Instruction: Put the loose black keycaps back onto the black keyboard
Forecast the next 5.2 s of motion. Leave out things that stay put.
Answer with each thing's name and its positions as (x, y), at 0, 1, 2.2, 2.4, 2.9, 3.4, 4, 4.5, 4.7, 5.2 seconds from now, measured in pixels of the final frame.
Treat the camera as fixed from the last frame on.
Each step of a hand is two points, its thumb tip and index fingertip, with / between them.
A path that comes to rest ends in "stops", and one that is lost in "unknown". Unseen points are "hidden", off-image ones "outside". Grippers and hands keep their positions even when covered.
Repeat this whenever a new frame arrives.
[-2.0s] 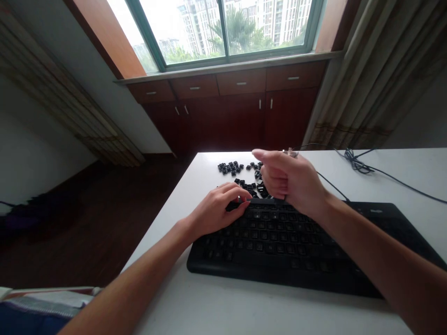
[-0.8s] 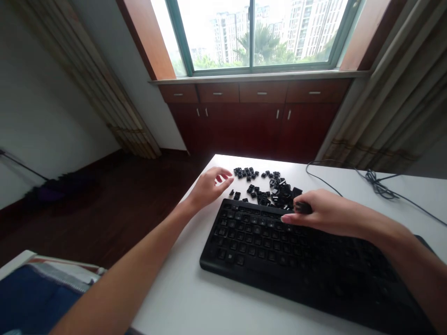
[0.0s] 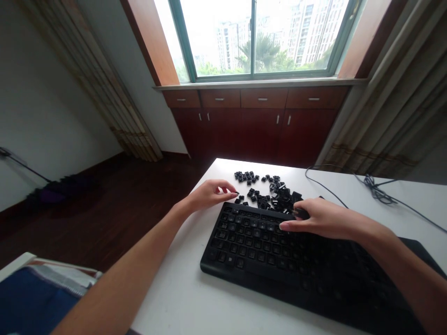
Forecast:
black-handled screwdriver: (302, 213) (301, 213) (300, 212) (301, 212) (299, 211) (299, 211) (299, 213) (299, 191) (299, 192) (300, 189)
small black keycap: (235, 194) (233, 189) hidden hidden hidden (227, 184) stops
small black keycap: hidden hidden hidden hidden hidden hidden (268, 178) (271, 180) (278, 186) (283, 188)
small black keycap: hidden hidden hidden hidden hidden hidden (263, 182) (266, 185) (272, 191) (272, 192)
left hand: (237, 195)/(237, 194) (238, 193)/(236, 188) (251, 195)/(253, 187) (254, 193)/(257, 188) (254, 192)/(257, 192) (252, 192)/(258, 193) (264, 176)/(269, 173) (267, 179)/(272, 176) (273, 185)/(278, 183) (273, 187)/(279, 183)
right hand: (284, 226)/(305, 224) (282, 225)/(304, 224) (282, 225)/(305, 224) (282, 225)/(303, 224) (281, 225)/(300, 224) (281, 225)/(299, 224) (282, 225)/(300, 224) (282, 195)/(284, 187) (282, 193)/(277, 181) (285, 190)/(286, 188)

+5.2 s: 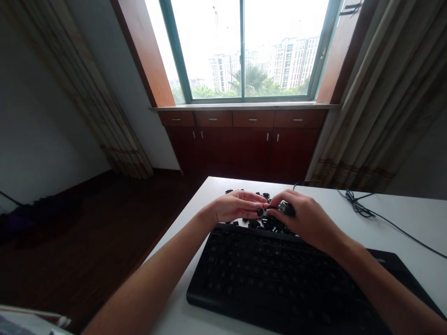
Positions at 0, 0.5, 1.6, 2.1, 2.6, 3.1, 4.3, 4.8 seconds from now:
black-handled screwdriver: (285, 208) (313, 206) (305, 206) (304, 206) (355, 248) (341, 274) (345, 271) (350, 275)
small black keycap: (270, 207) (304, 213) (300, 215) (305, 215) (310, 215) stops
small black keycap: (261, 212) (259, 205) (272, 212) (294, 236) (300, 237) (312, 249) (312, 247) (314, 241)
left hand: (261, 208)/(267, 203) (258, 202)/(263, 197) (271, 210)/(276, 209) (292, 238)/(296, 230) (300, 247)/(307, 235) (313, 257)/(322, 250) (316, 256)/(314, 246) (315, 251)/(317, 245)
right hand: (271, 211)/(272, 208) (304, 213)/(303, 213) (300, 214)/(299, 214) (297, 210)/(296, 206) (333, 237)/(324, 226) (324, 264)/(313, 248) (321, 259)/(315, 246) (326, 260)/(316, 240)

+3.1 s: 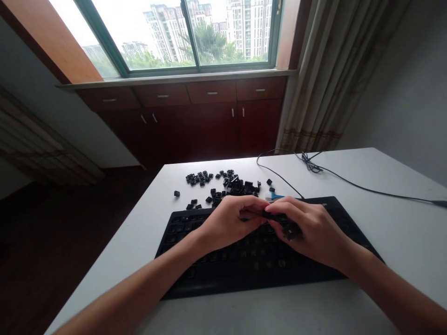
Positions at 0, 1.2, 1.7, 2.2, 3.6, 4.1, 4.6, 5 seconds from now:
black-handled screwdriver: (289, 229) (291, 225) (296, 227) (297, 226) (288, 284) (287, 285) (285, 283) (283, 274)
small black keycap: (266, 214) (266, 212) (267, 206) (266, 209) (248, 267) (247, 267) (248, 263) (248, 254)
left hand: (267, 221)/(275, 212) (269, 220)/(269, 211) (267, 216)/(271, 209) (262, 204)/(272, 197) (241, 280)/(259, 251) (241, 278)/(259, 252) (242, 262)/(254, 246) (243, 265)/(254, 246)
right hand: (277, 224)/(266, 213) (274, 220)/(267, 211) (277, 220)/(268, 205) (274, 223)/(272, 212) (261, 274)/(250, 262) (262, 272)/(249, 261) (259, 271)/(245, 254) (261, 265)/(250, 252)

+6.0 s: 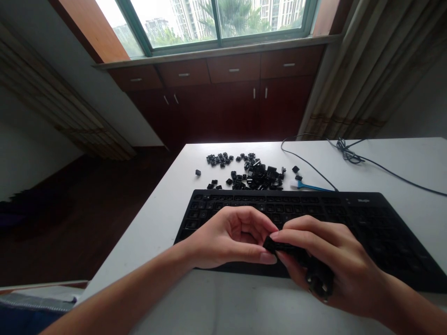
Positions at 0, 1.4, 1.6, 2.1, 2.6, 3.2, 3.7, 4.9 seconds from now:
black-handled screwdriver: (316, 273) (314, 263) (312, 264) (350, 209) (320, 230) (324, 233) (324, 230) (391, 193)
small black keycap: (270, 244) (275, 238) (274, 237) (313, 189) (293, 216) (295, 217) (293, 217) hidden
left hand: (272, 266)/(277, 236) (272, 237)/(278, 232) (272, 233)/(280, 228) (272, 236)/(277, 231) (292, 329)/(295, 315) (289, 325)/(290, 312) (287, 317)/(288, 309) (284, 315)/(286, 311)
right hand: (290, 256)/(276, 241) (287, 248)/(280, 236) (287, 248)/(277, 233) (321, 202)/(310, 186) (303, 223)/(289, 212) (321, 228)/(289, 214) (316, 224)/(290, 214) (336, 180)/(370, 222)

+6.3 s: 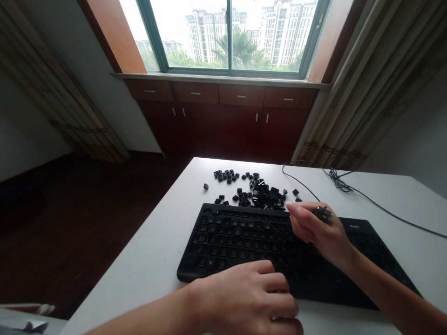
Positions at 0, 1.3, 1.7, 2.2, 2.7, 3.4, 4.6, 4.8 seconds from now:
black-handled screwdriver: (321, 215) (293, 187) (292, 190) (292, 191) (293, 192) (293, 192) (285, 172) (291, 170)
small black keycap: hidden hidden hidden hidden hidden (225, 185) (260, 184) (259, 181)
left hand: outside/(297, 330) (224, 179)/(226, 174) (227, 182)/(229, 181) (226, 184)/(229, 182) (228, 184)/(229, 184) (226, 187)/(228, 184) (259, 180)/(265, 175) (258, 179)/(264, 175)
right hand: (289, 203)/(309, 233) (280, 194)/(293, 196) (280, 199)/(294, 202) (281, 200)/(293, 202) (283, 201)/(294, 201) (284, 202)/(293, 201) (271, 179)/(271, 175) (277, 179)/(276, 175)

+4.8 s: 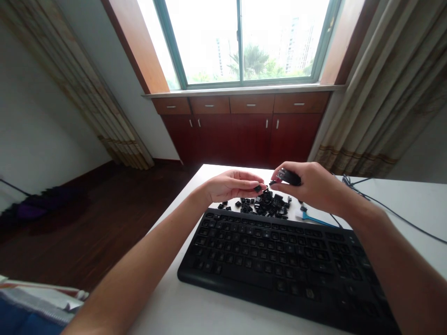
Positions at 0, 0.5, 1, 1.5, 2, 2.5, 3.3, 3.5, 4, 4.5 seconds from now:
black-handled screwdriver: (289, 177) (298, 194) (318, 193) (312, 196) (306, 192) (307, 191) (258, 192) (235, 196) (215, 207) (216, 209)
small black keycap: (272, 183) (289, 202) (315, 204) (310, 208) stops
small black keycap: (258, 188) (257, 200) (255, 207) (240, 214) (225, 225) (227, 226) hidden hidden hidden hidden
left hand: (256, 186)/(264, 182) (258, 202)/(263, 199) (253, 214)/(263, 206) (239, 220)/(247, 215) (220, 231)/(230, 226) (221, 230)/(231, 227) (218, 204)/(223, 200) (210, 198)/(215, 192) stops
right hand: (274, 186)/(274, 182) (294, 203)/(293, 204) (320, 206)/(315, 204) (318, 209)/(310, 205) (298, 200)/(305, 202) (295, 201)/(304, 203) (227, 185)/(255, 221) (211, 190)/(236, 217) (191, 202)/(212, 228) (193, 202)/(211, 229)

